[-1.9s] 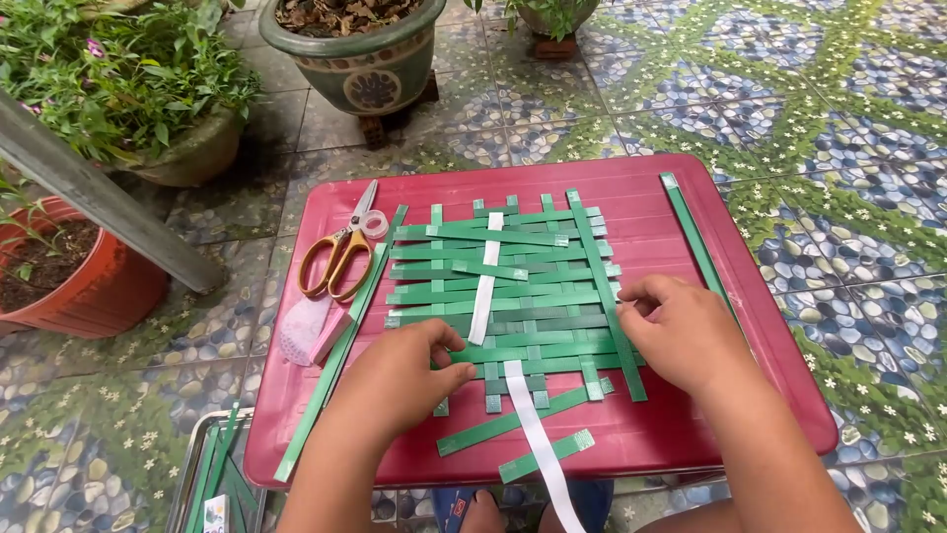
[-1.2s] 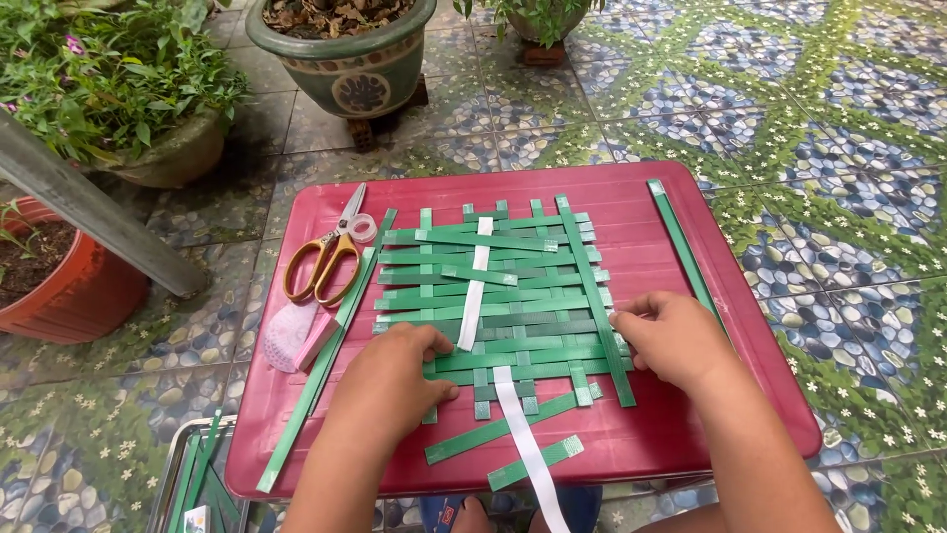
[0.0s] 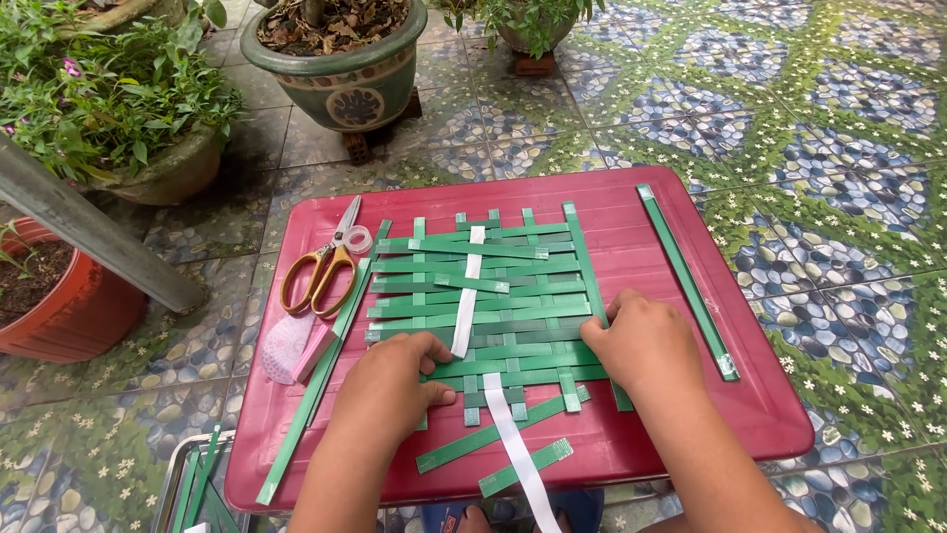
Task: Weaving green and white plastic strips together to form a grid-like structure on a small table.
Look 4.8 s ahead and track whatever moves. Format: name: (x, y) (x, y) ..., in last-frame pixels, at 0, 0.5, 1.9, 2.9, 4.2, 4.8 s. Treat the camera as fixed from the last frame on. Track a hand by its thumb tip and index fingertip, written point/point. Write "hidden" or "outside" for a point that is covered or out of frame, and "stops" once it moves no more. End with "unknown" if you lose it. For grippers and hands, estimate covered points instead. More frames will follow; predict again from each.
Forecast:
green plastic strip: (595, 303) (649, 293) (666, 284) stops
green plastic strip: (549, 308) (549, 308) (549, 308) (549, 308) (599, 301) (612, 305)
right hand: (596, 325)/(614, 324) (654, 314)/(660, 303) (594, 338)/(624, 363) (565, 380)/(612, 403) (629, 375)/(675, 391) (650, 382)/(690, 399)

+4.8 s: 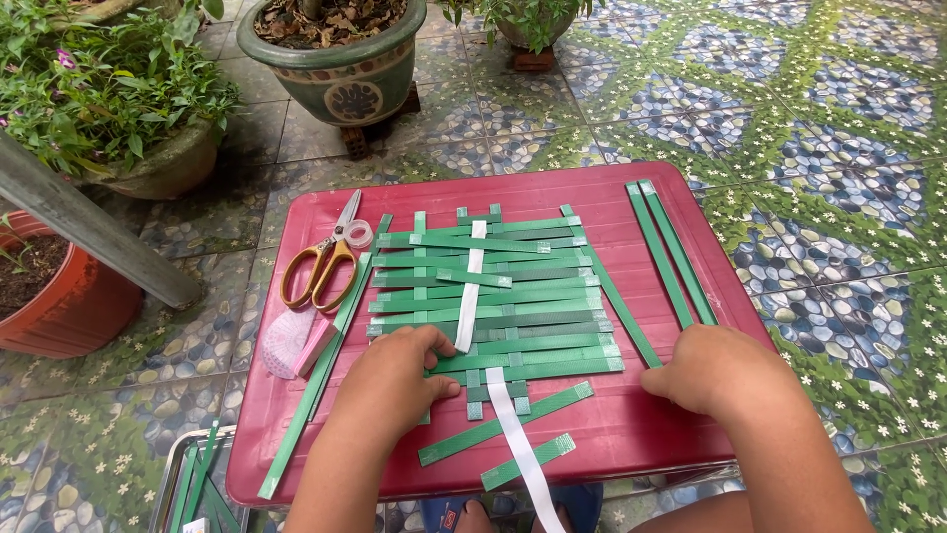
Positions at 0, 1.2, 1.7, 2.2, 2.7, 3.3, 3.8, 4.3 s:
green plastic strip: (614, 299) (647, 283) stops
white strip with green crosspieces: (472, 284) (472, 284) (473, 284) (485, 233) (500, 197) stops
woven green strip lattice: (491, 306) (491, 306) (491, 306) (491, 306) (491, 306) (487, 308) (515, 294) (515, 294)
left hand: (455, 390)/(449, 357) (457, 392)/(448, 358) (462, 357)/(445, 353) (482, 248)/(478, 253) (468, 199)/(462, 190) (371, 352)/(361, 342) (411, 397)/(393, 397) (404, 397)/(404, 383)
right hand: (652, 376)/(692, 393) (659, 336)/(688, 360) (586, 323)/(585, 324) (597, 307)/(591, 311) (611, 305)/(602, 308) (571, 325)/(569, 325) (536, 351)/(532, 344) (454, 419)/(463, 345)

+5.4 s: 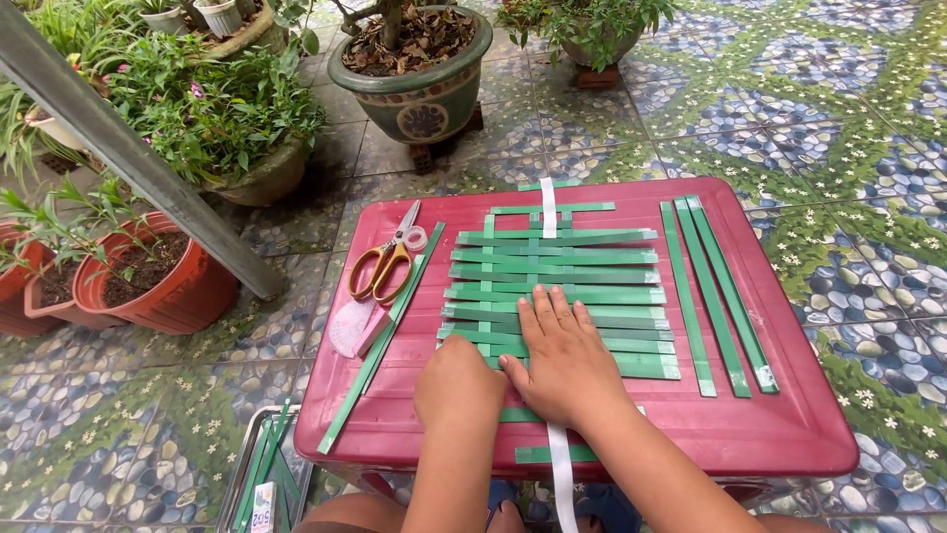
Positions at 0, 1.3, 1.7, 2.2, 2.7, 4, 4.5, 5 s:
green plastic strip: (485, 303) (517, 236) (591, 239) (678, 281) (655, 287) stops
left hand: (485, 376)/(467, 365) (489, 325)/(489, 308) (558, 352)/(560, 339) (457, 348)/(451, 335) (445, 337)/(441, 328) (442, 342)/(426, 334) stops
right hand: (502, 358)/(524, 306) (533, 330)/(529, 294) (579, 303)/(587, 327) (700, 324)/(708, 335) (658, 317)/(657, 313) (568, 365)/(561, 361) stops

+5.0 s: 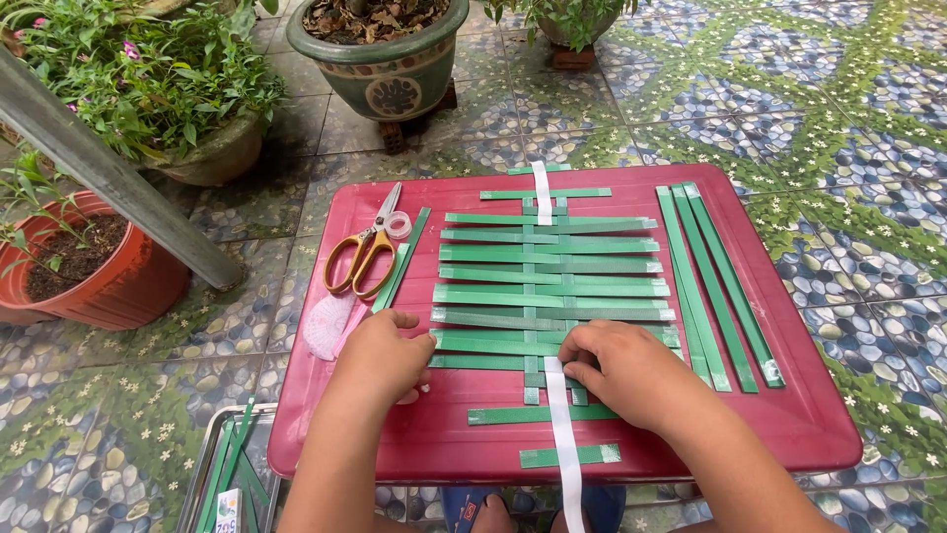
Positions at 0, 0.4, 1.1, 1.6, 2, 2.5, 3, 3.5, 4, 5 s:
green plastic strip: (539, 348) (539, 348) (537, 349) (534, 364) (535, 363) (534, 364) (534, 364) (532, 351) (519, 347) (512, 313)
left hand: (428, 344)/(411, 330) (427, 343)/(412, 331) (431, 345)/(411, 329) (440, 357)/(415, 320) (435, 355)/(425, 320) (435, 356)/(425, 322) (440, 358)/(426, 332) (439, 351)/(431, 334) (395, 334)/(414, 326) (388, 277)/(398, 254)
right hand: (571, 366)/(567, 362) (571, 367)/(569, 364) (574, 365)/(560, 349) (576, 371)/(555, 371) (578, 377)/(545, 365) (570, 380)/(543, 367) (550, 389)/(543, 370) (551, 388)/(543, 369) (551, 388)/(542, 366) (581, 338)/(578, 336)

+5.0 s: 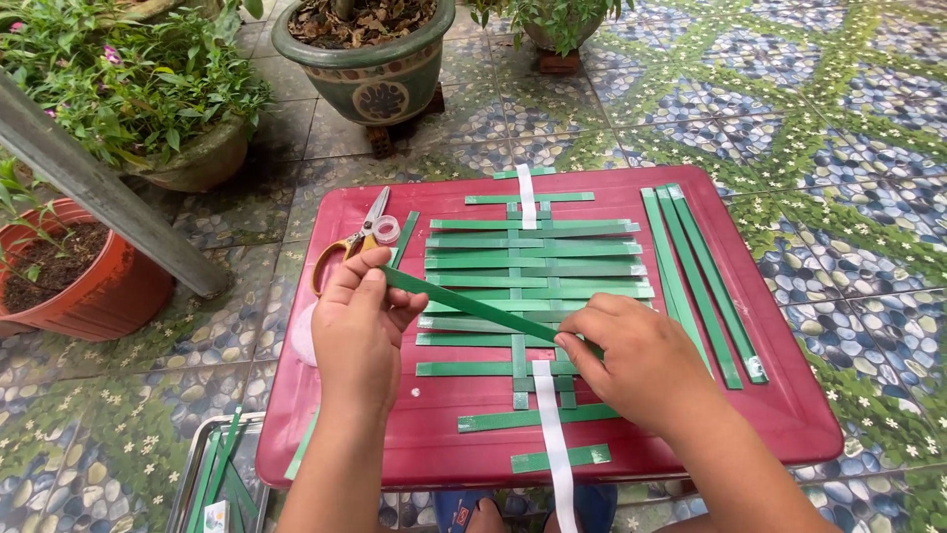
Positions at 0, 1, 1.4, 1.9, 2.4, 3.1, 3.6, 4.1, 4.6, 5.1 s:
green plastic strip: (500, 315) (684, 287) (684, 287) (684, 287) (684, 287) (684, 287) (684, 287) (684, 287) hidden hidden
green plastic strip: (525, 341) (525, 341) (525, 341) (545, 340) (540, 341) (472, 337) (377, 311) (517, 367) (701, 267) (697, 295)
dark green plastic strip: (525, 327) (525, 327) (525, 327) (525, 327) (525, 327) (525, 327) (525, 327) (525, 327) (525, 327) (547, 331)
left hand: (376, 282)/(386, 258) (428, 337)/(415, 318) (428, 354)/(421, 309) (430, 353)/(413, 319) (425, 356)/(419, 324) (340, 309)/(341, 275) (208, 281)/(165, 270) (388, 274)/(368, 278) (464, 336)/(467, 296) (451, 342)/(458, 319)
right hand: (569, 338)/(566, 337) (598, 325)/(589, 317) (546, 368)/(536, 355) (534, 377)/(521, 358) (531, 381)/(523, 363) (531, 381)/(521, 361) (535, 381)/(525, 361) (545, 422)/(528, 420) (704, 295)/(716, 274) (588, 330)/(574, 305)

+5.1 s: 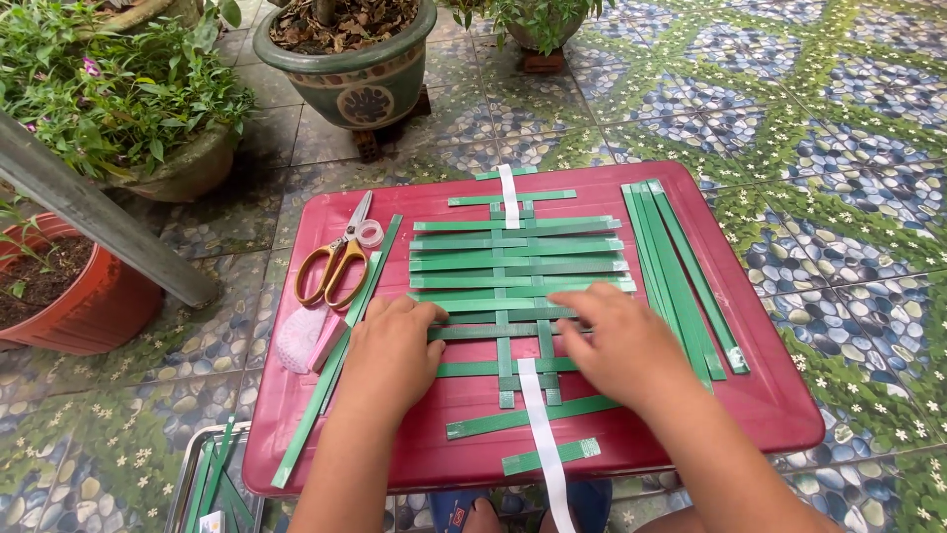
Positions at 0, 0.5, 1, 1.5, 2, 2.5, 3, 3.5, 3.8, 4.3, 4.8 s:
dark green plastic strip: (525, 329) (518, 332) (375, 295) (483, 303) (675, 275) stops
dark green plastic strip: (522, 314) (522, 314) (522, 314) (522, 314) (522, 314) (522, 314) (523, 316) (511, 320) (428, 322) (381, 277) (492, 316)
left hand: (435, 343)/(442, 320) (420, 338)/(423, 322) (249, 284)/(240, 271) (372, 271)/(360, 256) (433, 313)/(418, 288) (422, 320)/(399, 290) (410, 334)/(396, 293) (417, 333)/(399, 317) (311, 306)/(297, 297) (217, 265)/(206, 279) (396, 273)/(390, 283)
right hand: (569, 326)/(555, 302) (523, 367)/(510, 352) (523, 368)/(510, 352) (559, 314)/(559, 304) (683, 288)/(692, 312) (603, 308)/(594, 298) (521, 353)/(510, 333) (521, 355)/(511, 332) (522, 356)/(511, 332) (526, 357)/(517, 337) (578, 342)/(576, 358)

